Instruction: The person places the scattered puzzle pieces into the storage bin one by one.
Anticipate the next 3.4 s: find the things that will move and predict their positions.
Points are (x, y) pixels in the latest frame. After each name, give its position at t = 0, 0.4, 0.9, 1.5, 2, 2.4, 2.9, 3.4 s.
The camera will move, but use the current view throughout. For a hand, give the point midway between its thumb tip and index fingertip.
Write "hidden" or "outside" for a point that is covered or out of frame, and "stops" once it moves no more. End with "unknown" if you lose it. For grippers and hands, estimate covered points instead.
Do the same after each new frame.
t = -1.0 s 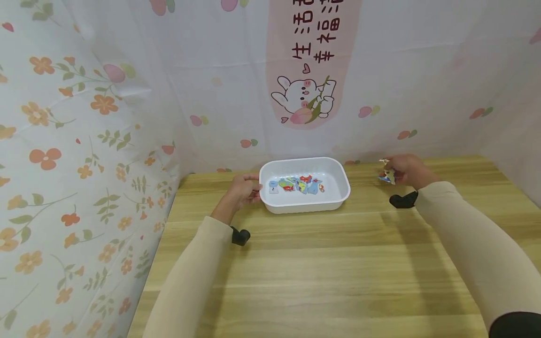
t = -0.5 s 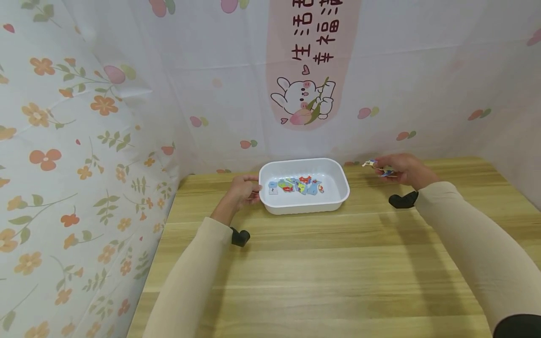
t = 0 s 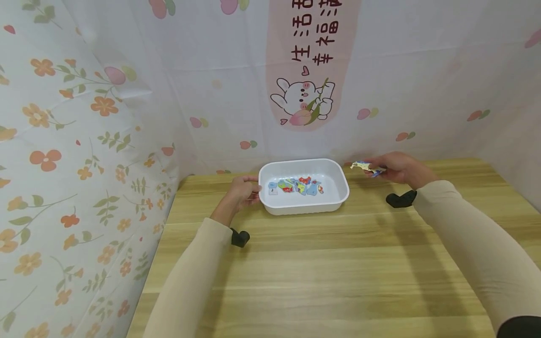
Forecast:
yellow giraffe puzzle piece: (366, 169) (355, 165) (326, 170) (302, 187) (290, 194) (286, 196) stops
right hand: (367, 164) (359, 159) (336, 163) (311, 182) (302, 189) stops

